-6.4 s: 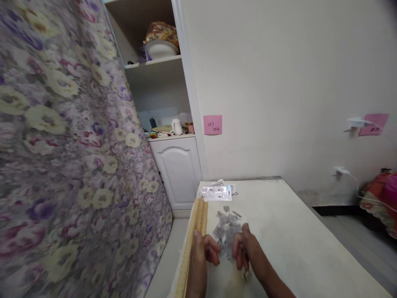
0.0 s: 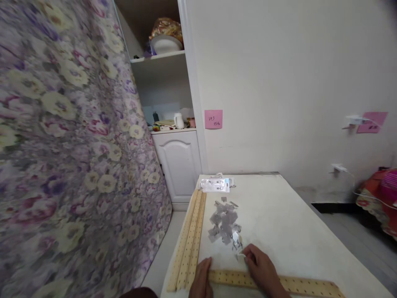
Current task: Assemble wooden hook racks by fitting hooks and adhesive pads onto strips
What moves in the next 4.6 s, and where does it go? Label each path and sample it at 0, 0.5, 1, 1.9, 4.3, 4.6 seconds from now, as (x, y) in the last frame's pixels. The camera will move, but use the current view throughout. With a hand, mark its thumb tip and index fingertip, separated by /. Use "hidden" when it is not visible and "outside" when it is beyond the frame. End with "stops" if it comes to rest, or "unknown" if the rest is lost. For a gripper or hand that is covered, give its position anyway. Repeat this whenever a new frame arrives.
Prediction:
white adhesive hook: (241, 257) (245, 253) (255, 248) (251, 251) (230, 271) (229, 272)
white adhesive hook: hidden hidden hidden (256, 246) (264, 269) (264, 269)
right hand: (248, 258)/(245, 259) (252, 251)/(248, 253) (259, 245)/(257, 245) (258, 248)/(257, 245) (235, 265)/(237, 267) (234, 268)/(236, 270)

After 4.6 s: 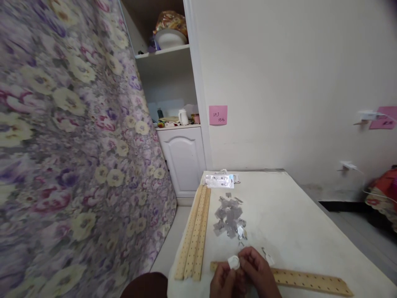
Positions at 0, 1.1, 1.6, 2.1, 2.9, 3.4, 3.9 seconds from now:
white adhesive hook: (234, 262) outside (226, 281) (222, 272) (219, 268) stops
right hand: (239, 258)/(241, 261) (229, 294)/(232, 294) (228, 272)/(232, 277) (225, 265)/(226, 268) (224, 258)/(224, 263) stops

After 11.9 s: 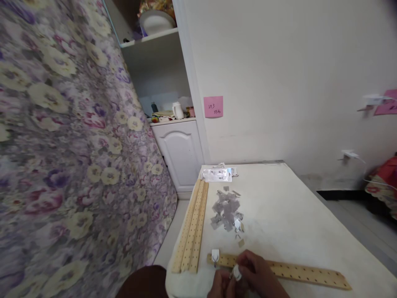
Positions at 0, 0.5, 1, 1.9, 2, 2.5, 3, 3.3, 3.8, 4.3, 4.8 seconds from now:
white adhesive hook: (237, 272) (231, 261) (230, 259) stops
right hand: (241, 269)/(239, 267) (237, 255)/(231, 255) (236, 252)/(232, 255) (237, 253)/(232, 257) (237, 253)/(232, 257) (237, 254)/(232, 257) (239, 255)/(233, 257) (238, 254)/(233, 258) (239, 255)/(233, 258) (238, 258)/(233, 256) (238, 259)/(233, 256)

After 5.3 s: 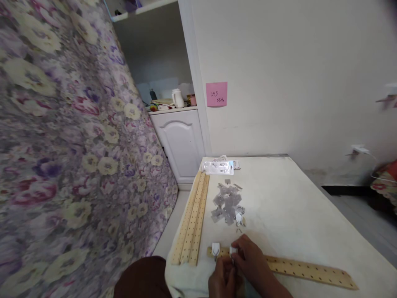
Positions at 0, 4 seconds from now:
white adhesive hook: (233, 252) (226, 244)
white adhesive hook: (239, 230) (245, 240)
right hand: (238, 256)/(233, 250) (251, 243)/(251, 243)

